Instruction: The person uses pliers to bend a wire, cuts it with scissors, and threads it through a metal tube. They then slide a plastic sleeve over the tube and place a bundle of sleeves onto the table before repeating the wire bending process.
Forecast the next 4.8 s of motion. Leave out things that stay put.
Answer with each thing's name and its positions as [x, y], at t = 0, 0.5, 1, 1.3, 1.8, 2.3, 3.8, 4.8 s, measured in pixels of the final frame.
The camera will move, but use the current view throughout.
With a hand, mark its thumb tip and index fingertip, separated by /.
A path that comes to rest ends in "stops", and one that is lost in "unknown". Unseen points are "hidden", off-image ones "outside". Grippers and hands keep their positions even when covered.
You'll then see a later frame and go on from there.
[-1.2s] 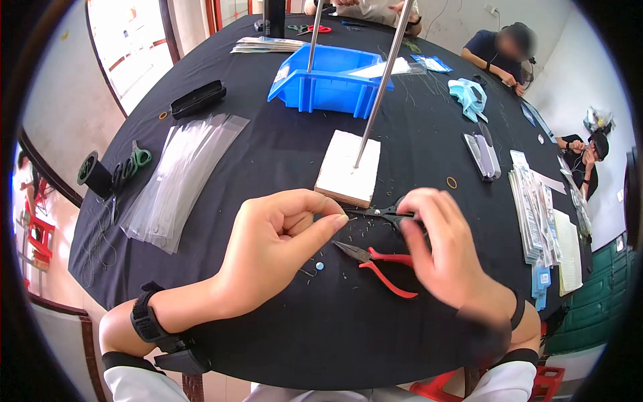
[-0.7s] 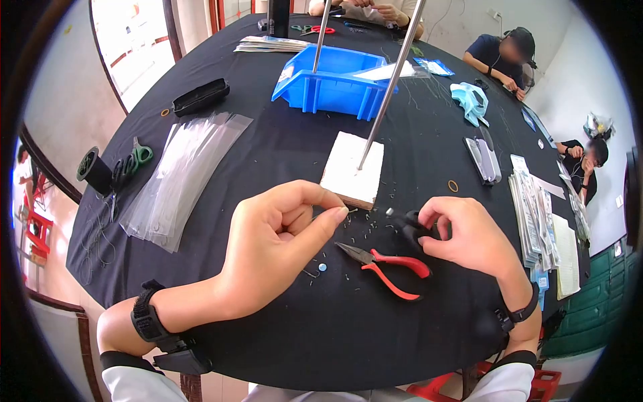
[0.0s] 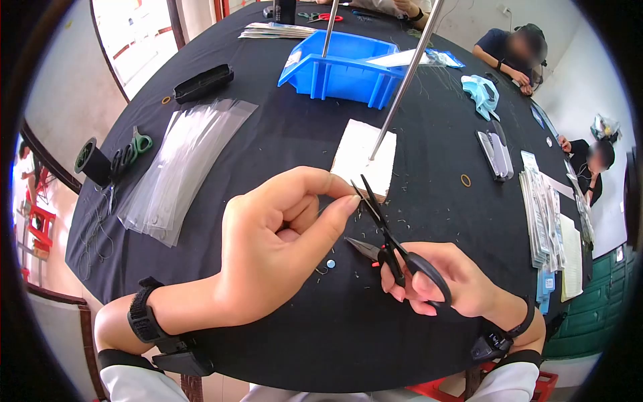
black scissors: [392, 244] [385, 248] [384, 247] [388, 248] [382, 253] [381, 253] hidden hidden
thin wire line with hook: [359, 197] [357, 196] [359, 196] [358, 194] [358, 195] [360, 196] [379, 237] [319, 272]
left hand: [342, 203]/[337, 199] [341, 203]/[336, 196] [343, 203]/[338, 196] [341, 199]/[336, 194] [343, 201]/[337, 196] [344, 201]/[338, 197] [371, 232]/[366, 231] [311, 227]/[277, 261]
right hand: [402, 286]/[389, 286] [396, 289]/[383, 285] [393, 290]/[384, 292] [394, 293]/[386, 297] [389, 299]/[382, 302] [389, 299]/[383, 304] [384, 249]/[377, 245] [355, 249]/[349, 245]

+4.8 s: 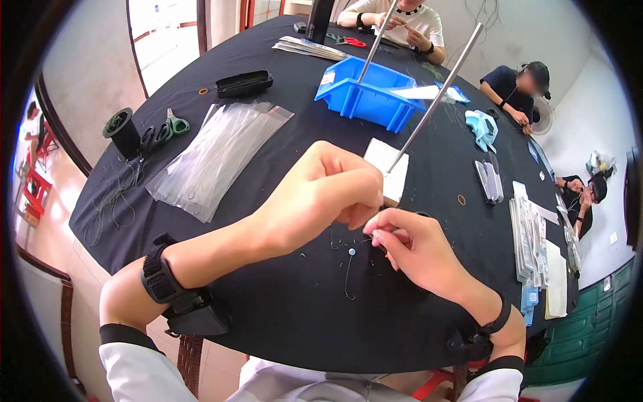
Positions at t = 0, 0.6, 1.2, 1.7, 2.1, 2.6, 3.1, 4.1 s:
thin wire line with hook: [357, 244] [368, 238] [378, 233] [380, 253] [379, 252] [383, 245] [398, 249] [391, 253]
left hand: [375, 195]/[346, 219] [384, 250]/[345, 261] [389, 185]/[389, 164] [396, 225]/[393, 230] [397, 222]/[393, 227] [384, 220]/[377, 226] [399, 153]/[417, 211] [404, 235]/[405, 251]
right hand: [377, 237]/[372, 234] [357, 236]/[360, 231] [417, 228]/[426, 213] [404, 234]/[399, 206] [403, 229]/[386, 225] [406, 231]/[403, 221] [417, 240]/[418, 224] [415, 243]/[414, 221]

